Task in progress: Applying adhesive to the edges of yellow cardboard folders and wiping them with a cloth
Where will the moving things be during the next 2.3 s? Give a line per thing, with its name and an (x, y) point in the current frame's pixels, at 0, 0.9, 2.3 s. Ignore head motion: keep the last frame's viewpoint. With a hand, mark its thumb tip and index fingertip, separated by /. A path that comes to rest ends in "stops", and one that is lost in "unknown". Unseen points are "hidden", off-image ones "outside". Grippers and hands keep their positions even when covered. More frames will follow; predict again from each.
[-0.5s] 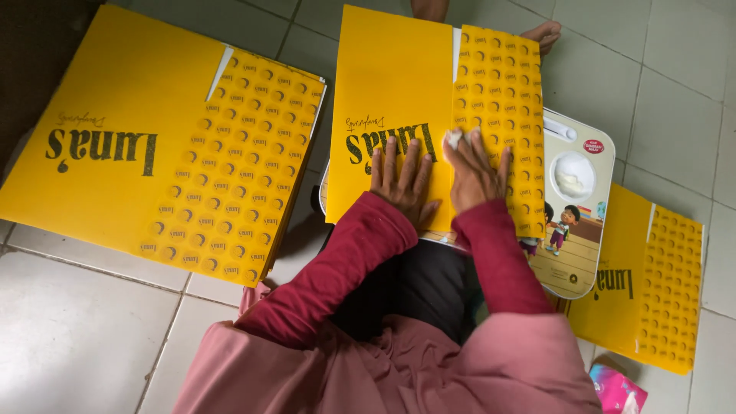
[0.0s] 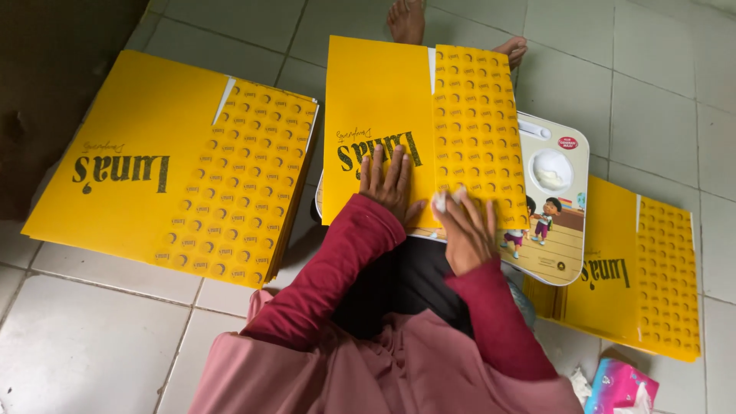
yellow Luna's cardboard folder: (423, 135) (416, 145) (205, 162)
left hand: (425, 202)/(407, 157) (329, 207)/(305, 184) (76, 194)/(60, 186)
right hand: (450, 227)/(435, 204) (590, 192)/(590, 174) (282, 236)/(304, 206)

